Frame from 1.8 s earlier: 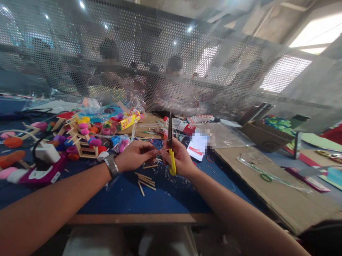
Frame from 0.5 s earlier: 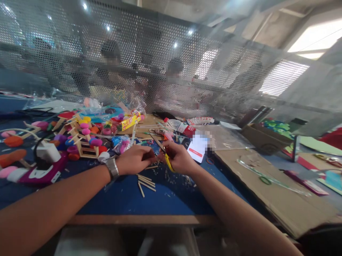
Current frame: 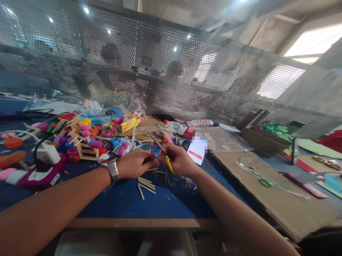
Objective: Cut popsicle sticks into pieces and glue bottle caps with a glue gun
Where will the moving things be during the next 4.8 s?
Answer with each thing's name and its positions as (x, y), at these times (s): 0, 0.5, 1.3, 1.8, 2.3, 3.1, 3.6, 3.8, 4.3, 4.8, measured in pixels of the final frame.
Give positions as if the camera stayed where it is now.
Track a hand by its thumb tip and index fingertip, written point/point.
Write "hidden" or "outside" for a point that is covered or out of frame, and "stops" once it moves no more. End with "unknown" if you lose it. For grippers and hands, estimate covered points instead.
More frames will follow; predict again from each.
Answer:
scissors with yellow and red handles: (166, 155) (175, 149) (174, 150) (176, 149) (175, 147) (176, 148) (174, 148) (172, 150) (171, 151) (174, 148)
thin wooden stick: (157, 160) (159, 152) (162, 150) (162, 152) (161, 151) (161, 153) (160, 153) (159, 154) (158, 156) (152, 136)
left hand: (158, 163)/(152, 166) (157, 155)/(155, 157) (161, 151)/(156, 155) (163, 153)/(157, 156) (163, 154)/(157, 157) (161, 154)/(157, 156) (158, 155)/(156, 159) (159, 157)/(154, 163) (157, 160)/(151, 168) (149, 139)/(146, 149)
right hand: (156, 162)/(161, 155) (161, 156)/(169, 148) (160, 159)/(170, 149) (161, 156)/(170, 148) (161, 154)/(170, 148) (162, 156)/(171, 148) (161, 157)/(170, 149) (159, 160)/(168, 151) (158, 162)/(166, 151) (165, 149)/(167, 146)

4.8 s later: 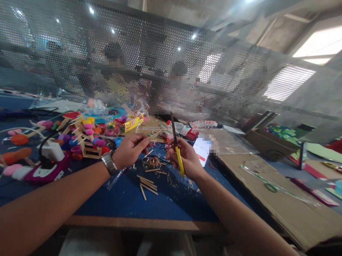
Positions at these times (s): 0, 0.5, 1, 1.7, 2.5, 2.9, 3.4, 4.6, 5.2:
scissors with yellow and red handles: (177, 148) (172, 155) (173, 155) (172, 156) (173, 156) (176, 151) (172, 155) (169, 161) (170, 159)
thin wooden stick: (155, 136) (156, 140) (156, 140) (156, 142) (158, 141) (157, 141) (157, 140) (157, 145) (158, 144)
left hand: (151, 139)/(149, 148) (153, 142)/(149, 152) (153, 142)/(150, 153) (154, 143)/(150, 154) (155, 144)/(152, 154) (158, 180)/(154, 181) (156, 144)/(153, 145) (157, 149)/(154, 150) (154, 148)/(153, 153)
right hand: (168, 149)/(169, 146) (164, 160)/(161, 156) (165, 158)/(159, 155) (162, 162)/(162, 158) (166, 165)/(165, 159) (166, 158)/(169, 152) (165, 160)/(165, 156) (163, 166)/(162, 163) (161, 166)/(160, 158)

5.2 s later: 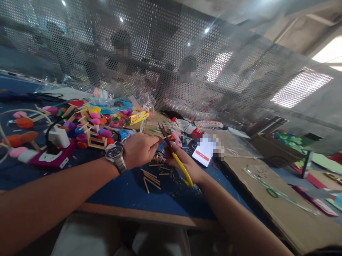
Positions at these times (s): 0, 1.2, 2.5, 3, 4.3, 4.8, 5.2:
left hand: (159, 142)/(157, 147) (163, 142)/(159, 145) (163, 142)/(159, 148) (164, 141)/(159, 152) (165, 144)/(163, 153) (166, 144)/(167, 151) (164, 140)/(165, 146)
right hand: (165, 161)/(165, 153) (167, 163)/(169, 159) (168, 163)/(169, 159) (168, 162)/(169, 158) (170, 163)/(171, 160) (169, 159)/(171, 154) (164, 155)/(168, 153)

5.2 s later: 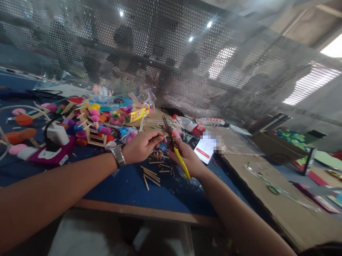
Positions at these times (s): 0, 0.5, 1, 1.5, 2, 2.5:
scissors with yellow and red handles: (176, 149) (173, 151) (173, 151) (173, 152) (175, 145) (172, 140)
left hand: (164, 138)/(164, 143) (161, 136)/(162, 141) (161, 135)/(162, 141) (162, 136)/(160, 143) (162, 134)/(164, 137) (160, 135)/(163, 134)
right hand: (164, 153)/(168, 150) (164, 154)/(166, 148) (166, 154)/(166, 148) (168, 154)/(168, 151) (168, 148)/(169, 143) (171, 146)/(170, 138)

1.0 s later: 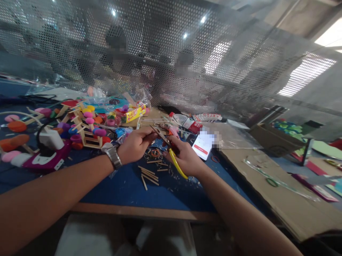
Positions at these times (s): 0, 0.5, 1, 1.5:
scissors with yellow and red handles: (170, 150) (170, 150) (173, 144) (169, 139)
left hand: (157, 135)/(159, 141) (158, 135)/(157, 142) (158, 134)/(161, 136) (156, 134)/(159, 133)
right hand: (163, 153)/(163, 147) (166, 153)/(166, 150) (165, 147)/(167, 142) (168, 145)/(167, 137)

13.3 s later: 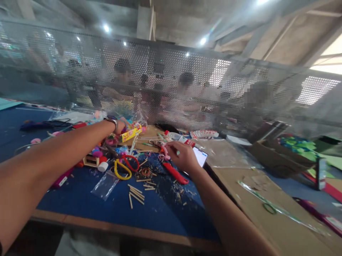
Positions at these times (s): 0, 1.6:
right hand: (167, 147)/(164, 149) (163, 155)/(160, 156)

